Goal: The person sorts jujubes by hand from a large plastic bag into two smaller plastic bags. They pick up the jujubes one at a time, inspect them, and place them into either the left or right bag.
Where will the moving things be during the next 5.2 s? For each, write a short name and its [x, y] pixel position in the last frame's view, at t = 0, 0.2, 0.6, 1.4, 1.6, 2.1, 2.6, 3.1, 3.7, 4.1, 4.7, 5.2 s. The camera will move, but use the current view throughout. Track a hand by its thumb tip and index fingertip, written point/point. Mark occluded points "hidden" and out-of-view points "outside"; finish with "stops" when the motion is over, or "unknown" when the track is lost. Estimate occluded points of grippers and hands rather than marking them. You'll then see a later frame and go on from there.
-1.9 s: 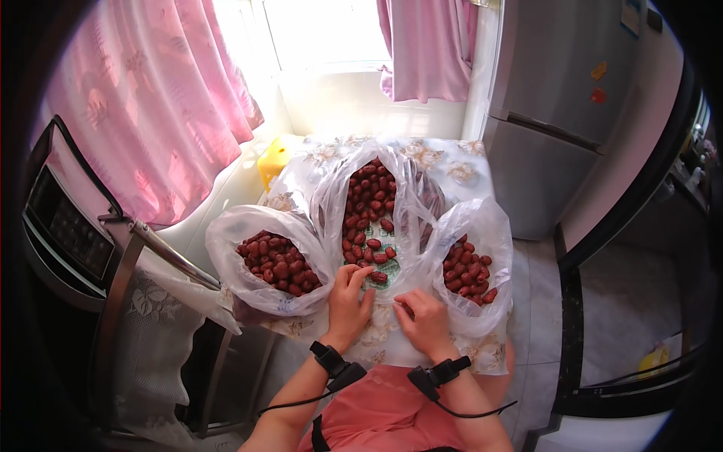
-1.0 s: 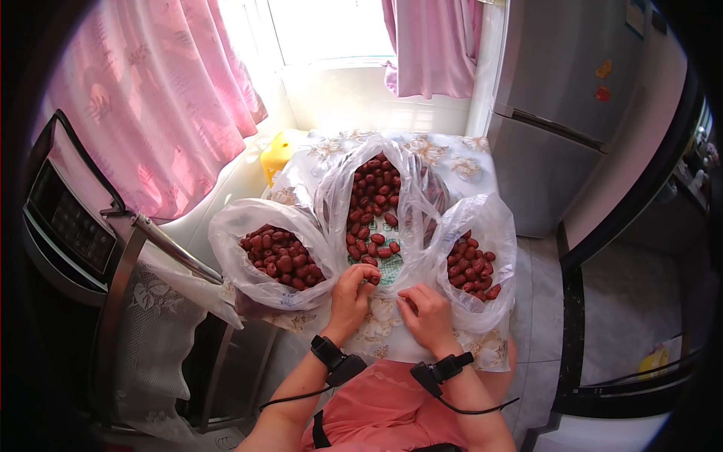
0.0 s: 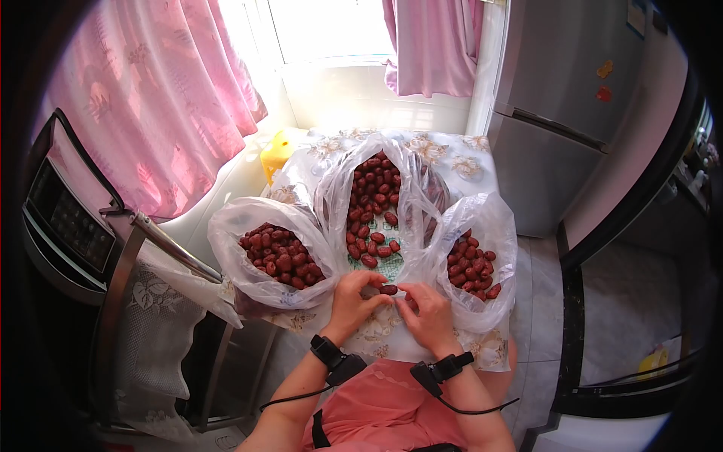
dark red jujube: [389, 289] [391, 294] [387, 285] [384, 284] [384, 285] [382, 285] [388, 286] [383, 288] [358, 287] hidden hidden hidden
left hand: [388, 299]/[380, 281] [391, 304]/[383, 284] [386, 295]/[385, 282] [380, 291]/[384, 275] [375, 287]/[387, 276] [372, 281]/[384, 275] [381, 289]/[384, 277] [381, 295]/[387, 279] [359, 296]/[357, 278] [291, 253]/[287, 238] [368, 277]/[380, 265] [390, 296]/[393, 290]

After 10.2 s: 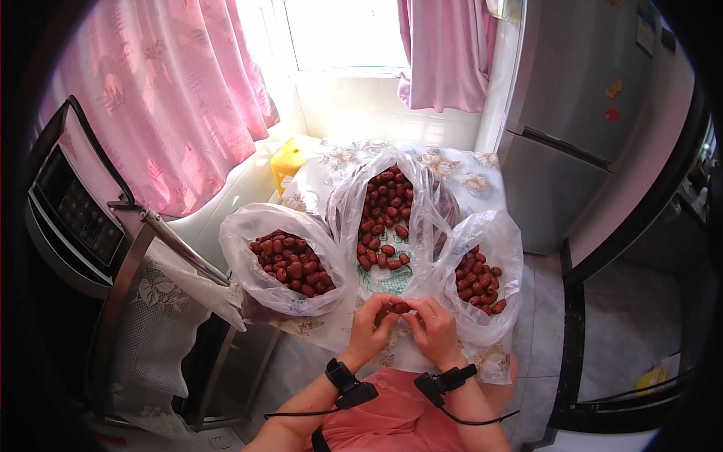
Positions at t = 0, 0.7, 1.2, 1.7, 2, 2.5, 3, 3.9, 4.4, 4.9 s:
dark red jujube: [400, 308] [397, 313] [374, 308] hidden hidden hidden hidden hidden hidden hidden
red jujube: [394, 264] [394, 264] [394, 264] [394, 264] [394, 264] hidden hidden [403, 308] stops
small red jujube: [404, 259] [404, 259] [404, 259] [404, 259] [404, 259] [405, 270] [397, 293] stops
left hand: [395, 315]/[397, 300] [391, 316]/[396, 307] [374, 314]/[371, 301] [317, 287]/[314, 273] [389, 303]/[395, 289] [396, 291]/[404, 284] [389, 295]/[400, 283] [397, 313]/[399, 300] stops

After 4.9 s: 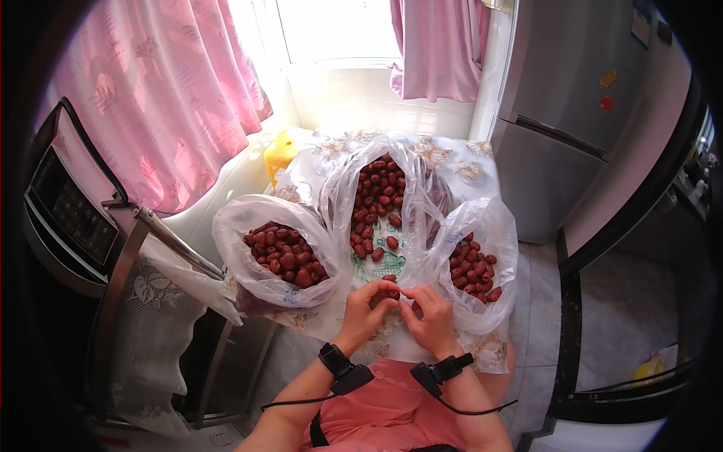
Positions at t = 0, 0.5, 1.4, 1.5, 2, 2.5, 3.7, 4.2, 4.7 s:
small red jujube: [390, 279] [390, 279] [390, 279] [389, 281] [387, 288] [391, 295] [386, 292] hidden hidden
left hand: [392, 301]/[394, 288] [391, 300]/[391, 290] [371, 302]/[372, 284] [395, 301]/[399, 283] [386, 295]/[388, 280] [388, 302]/[389, 289] [385, 299]/[386, 292] [469, 298]/[473, 276] [416, 284]/[416, 280]

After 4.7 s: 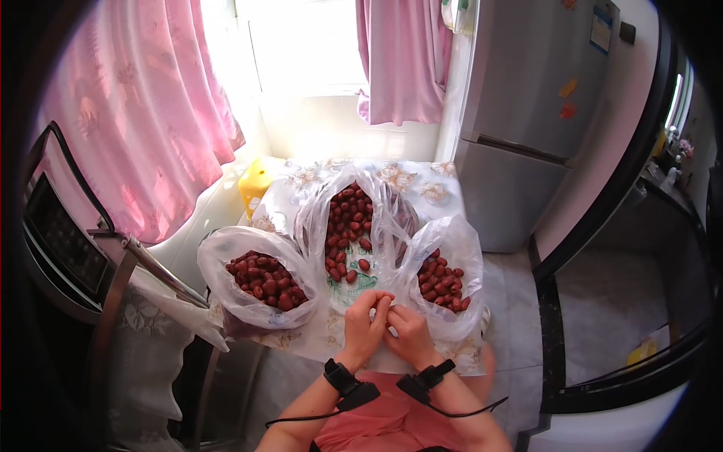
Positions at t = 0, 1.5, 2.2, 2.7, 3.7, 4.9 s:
red jujube: [364, 264] [364, 264] [364, 264] hidden hidden [371, 287]
left hand: [388, 300]/[388, 296] [414, 301]/[408, 269] [363, 320]/[359, 299] [366, 323]/[361, 302] [362, 321]/[361, 305] [354, 308]/[354, 294]
right hand: [382, 324]/[383, 317] [435, 349]/[439, 334] [349, 325]/[354, 296] [341, 279]/[342, 259] [347, 267]/[350, 249] [370, 299]/[372, 276]

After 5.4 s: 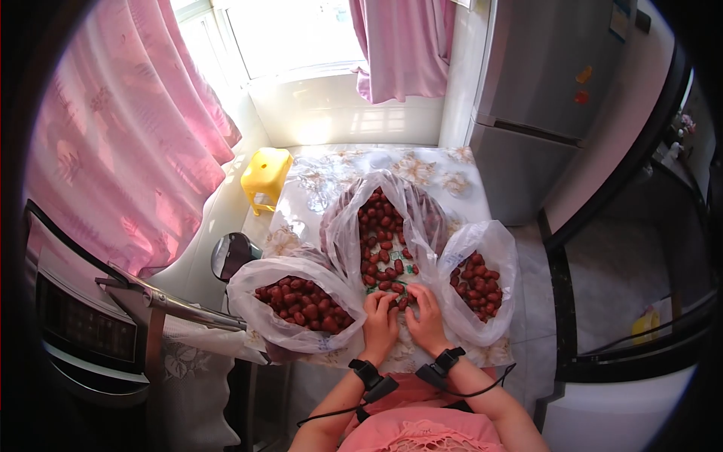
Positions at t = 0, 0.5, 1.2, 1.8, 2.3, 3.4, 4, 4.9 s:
red jujube: [410, 296] [400, 290] [403, 300] [402, 304] [399, 305] [397, 306] hidden hidden
right hand: [409, 309]/[409, 288] [401, 313]/[398, 296] [408, 306]/[408, 297] [402, 310]/[406, 298] [401, 314]/[403, 302] [398, 314]/[404, 303] [484, 289]/[491, 274] [413, 313]/[413, 299]

